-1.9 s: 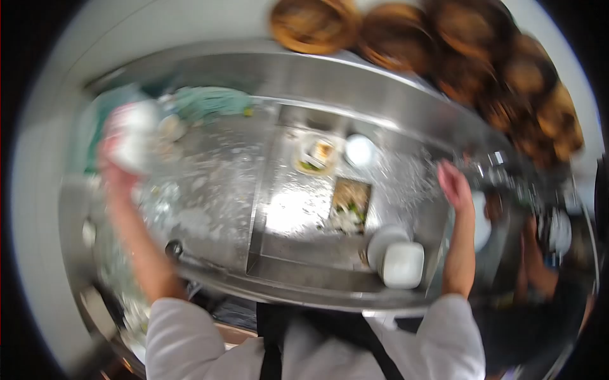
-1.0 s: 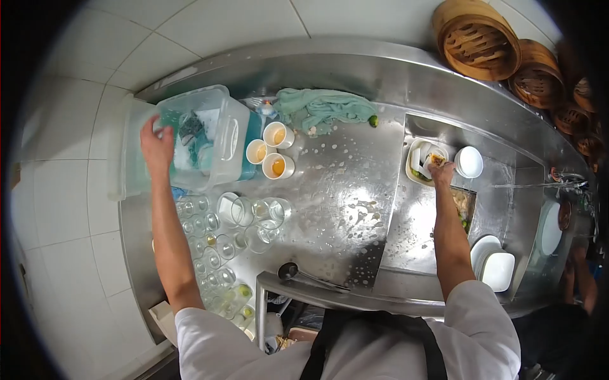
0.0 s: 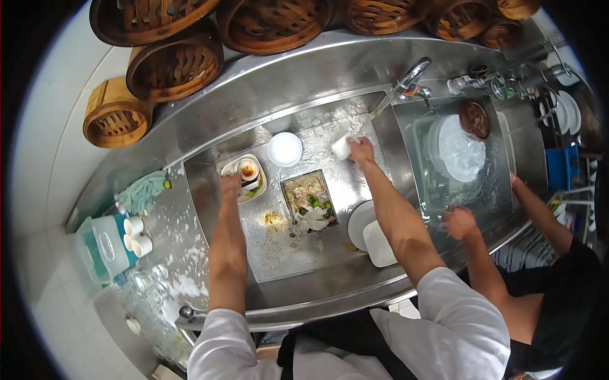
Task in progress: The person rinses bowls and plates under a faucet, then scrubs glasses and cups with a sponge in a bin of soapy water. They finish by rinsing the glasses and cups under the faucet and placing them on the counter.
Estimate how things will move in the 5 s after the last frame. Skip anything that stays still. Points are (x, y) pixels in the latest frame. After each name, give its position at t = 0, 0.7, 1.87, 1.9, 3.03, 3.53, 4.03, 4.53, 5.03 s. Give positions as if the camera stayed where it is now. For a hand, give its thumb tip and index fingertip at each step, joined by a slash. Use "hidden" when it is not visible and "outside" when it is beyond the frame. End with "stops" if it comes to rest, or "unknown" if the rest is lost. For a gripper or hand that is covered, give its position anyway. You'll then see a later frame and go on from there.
small white rectangular dish: (343, 147) hidden (364, 123) (370, 122) (358, 153) (359, 146) (344, 153) (325, 163) (82, 267)
small white sauce dish: (230, 172) (324, 150) (342, 147) (341, 144) (347, 168) (276, 195) (173, 238) (89, 279) hidden
left hand: (238, 171)/(233, 174) (322, 149)/(312, 146) (352, 151)/(348, 144) (351, 152)/(349, 146) (327, 156)/(324, 136) (316, 162)/(317, 150) (357, 136)/(363, 127) (91, 273)/(85, 268) (102, 263)/(100, 257)
right hand: (346, 139)/(352, 137) (347, 144)/(344, 144) (362, 128)/(365, 124) (366, 125)/(369, 121) (354, 167)/(354, 161) (352, 158)/(353, 151) (350, 155)/(351, 151) (331, 158)/(336, 150) (86, 261)/(83, 253)

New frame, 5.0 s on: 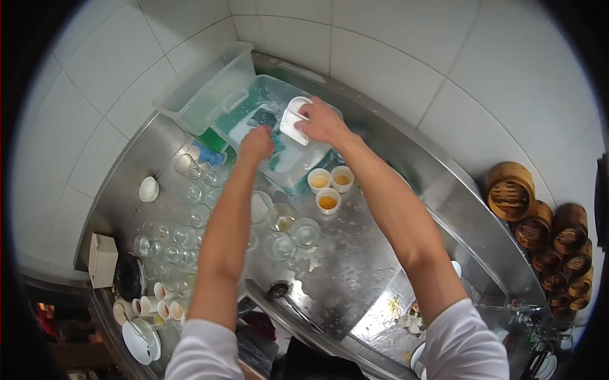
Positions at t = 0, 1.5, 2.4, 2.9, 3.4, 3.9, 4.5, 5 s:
short stack of small white dishes: hidden hidden hidden (288, 114) (399, 222) (497, 309) (505, 319) (497, 319)
stack of small white dishes: hidden hidden hidden (278, 131) (282, 97) (463, 297) (496, 306) (501, 308)
left hand: (267, 141)/(271, 133) (280, 158)/(286, 150) (281, 156)/(286, 148) (266, 129)/(281, 109) (278, 101)/(265, 82) (463, 302)/(467, 289) (495, 312)/(504, 296) (505, 315)/(504, 297)
right hand: (300, 124)/(303, 115) (287, 139)/(293, 140) (309, 134)/(310, 132) (297, 124)/(302, 113) (394, 231)/(405, 220) (501, 309)/(500, 307) (510, 318)/(509, 312) (502, 319)/(501, 311)

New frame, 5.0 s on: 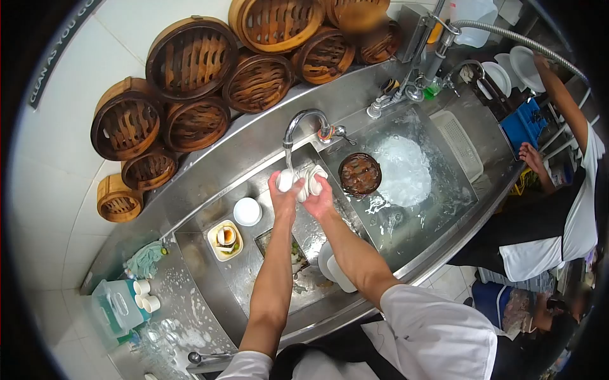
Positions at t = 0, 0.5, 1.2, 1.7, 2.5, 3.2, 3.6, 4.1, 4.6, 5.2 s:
short stack of small white dishes: (312, 181) (298, 172) (395, 229) hidden hidden hidden hidden hidden hidden hidden
stack of small white dishes: (286, 180) (274, 169) (384, 212) hidden hidden hidden hidden hidden hidden hidden
stack of round white sauce dishes: hidden hidden hidden hidden hidden hidden hidden hidden (110, 307) (258, 234)
left hand: (298, 177)/(277, 169) (284, 162)/(270, 160) (391, 209)/(385, 202) (394, 197)/(382, 191) (178, 277)/(173, 270) (124, 302)/(117, 299) (131, 304)/(132, 299) (139, 310)/(137, 299) (111, 307)/(105, 299) (250, 229)/(260, 225)
right hand: (316, 172)/(307, 169) (308, 156)/(296, 154) (398, 218)/(393, 218) (405, 203)/(397, 200) (354, 187)/(351, 185) (257, 204)/(257, 203) (260, 239)/(262, 235) (253, 257)/(257, 254) (260, 254)/(262, 253) (283, 175)/(282, 179)

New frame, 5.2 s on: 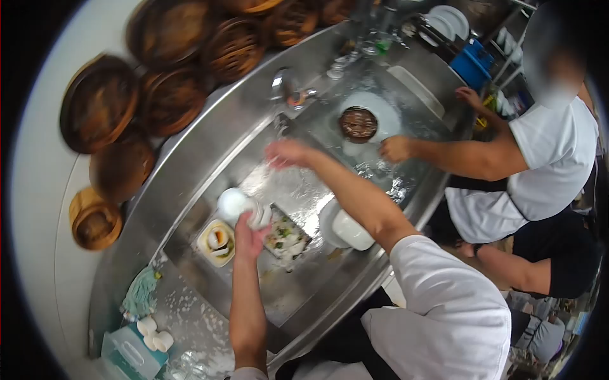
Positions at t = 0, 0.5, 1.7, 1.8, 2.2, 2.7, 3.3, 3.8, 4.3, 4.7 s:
stack of round white sauce dishes: (257, 214) (279, 154) (371, 162) (363, 158) (348, 134) hidden hidden hidden hidden hidden
round white sauce dish: hidden hidden (213, 239) (213, 239) (213, 239) (213, 239) (201, 238) (273, 165) (299, 181) (281, 155)
round white dish with orange sauce: (218, 238) (218, 238) (218, 238) (218, 238) (218, 238) (218, 238) (218, 238) (221, 235) (261, 184) (273, 159)
left hand: (247, 210)/(255, 204) (264, 152)/(274, 151) (279, 182)/(283, 180) (291, 216)/(294, 213) (285, 268)/(285, 267) (222, 256)/(213, 258) (195, 241)/(190, 236) (223, 237)/(208, 227) (261, 182)/(253, 182) (280, 157)/(274, 155)
right hand: (267, 145)/(266, 151) (288, 142)/(286, 135) (369, 158)/(369, 155) (363, 154)/(363, 148) (350, 133)/(353, 130) (322, 123)/(318, 117) (233, 192)/(234, 185) (269, 164)/(273, 159) (294, 172)/(295, 168) (279, 150)/(276, 153)

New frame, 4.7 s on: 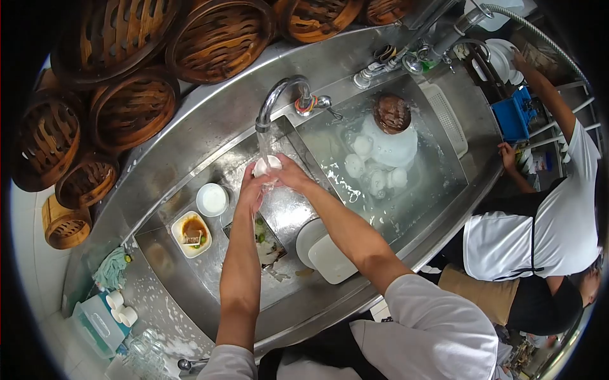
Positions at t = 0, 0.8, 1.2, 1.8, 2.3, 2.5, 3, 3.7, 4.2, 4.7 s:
round white sauce dish: (273, 163) hidden hidden hidden hidden hidden (295, 203) (299, 203) (297, 210) (266, 173)
round white dish with orange sauce: (262, 168) (276, 169) (268, 169) (262, 174) (264, 181) (261, 180) (262, 167) (261, 175) (268, 173) (149, 327)
left hand: (269, 169)/(264, 162) (274, 171)/(272, 154) (269, 161)/(263, 155) (239, 164)/(255, 157) (251, 170)/(263, 165) (251, 169)/(260, 165) (261, 168)/(260, 157) (267, 172)/(260, 167) (269, 174)/(260, 163) (146, 323)/(137, 322)
right hand: (270, 160)/(267, 160) (277, 151)/(263, 159) (275, 148)/(261, 155) (265, 169)/(268, 157) (265, 169)/(265, 162) (270, 174)/(270, 166) (294, 199)/(298, 190) (290, 173)/(291, 165) (294, 206)/(295, 198) (260, 170)/(258, 162)

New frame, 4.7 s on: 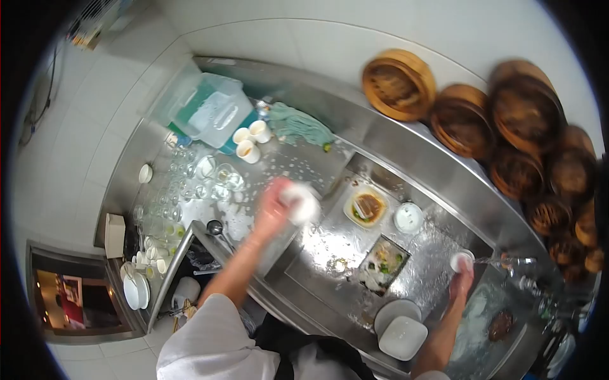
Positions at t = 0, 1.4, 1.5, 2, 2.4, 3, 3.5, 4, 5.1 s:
square white bowl with sauce and food scraps: (366, 206) (366, 206) (366, 206) (366, 206) (366, 206) (366, 206) (366, 206) (366, 206) (417, 269)
white rectangular sauce dish: (363, 209) (363, 209) (363, 209) (387, 215) (454, 260) (454, 256) (242, 146) hidden hidden
left hand: (299, 196)/(292, 184) (357, 212)/(353, 201) (365, 207)/(356, 199) (383, 217)/(385, 214) (446, 263)/(447, 250) (325, 282)/(327, 273) (263, 250)/(267, 240) (308, 256)/(315, 245) (407, 276)/(410, 270)
right hand: (462, 256)/(463, 251) (457, 265)/(455, 263) (469, 254)/(468, 250) (477, 252)/(474, 242) (455, 256)/(455, 255) (455, 257)/(461, 254) (245, 145)/(246, 142) (309, 175)/(306, 174) (437, 273)/(439, 270)

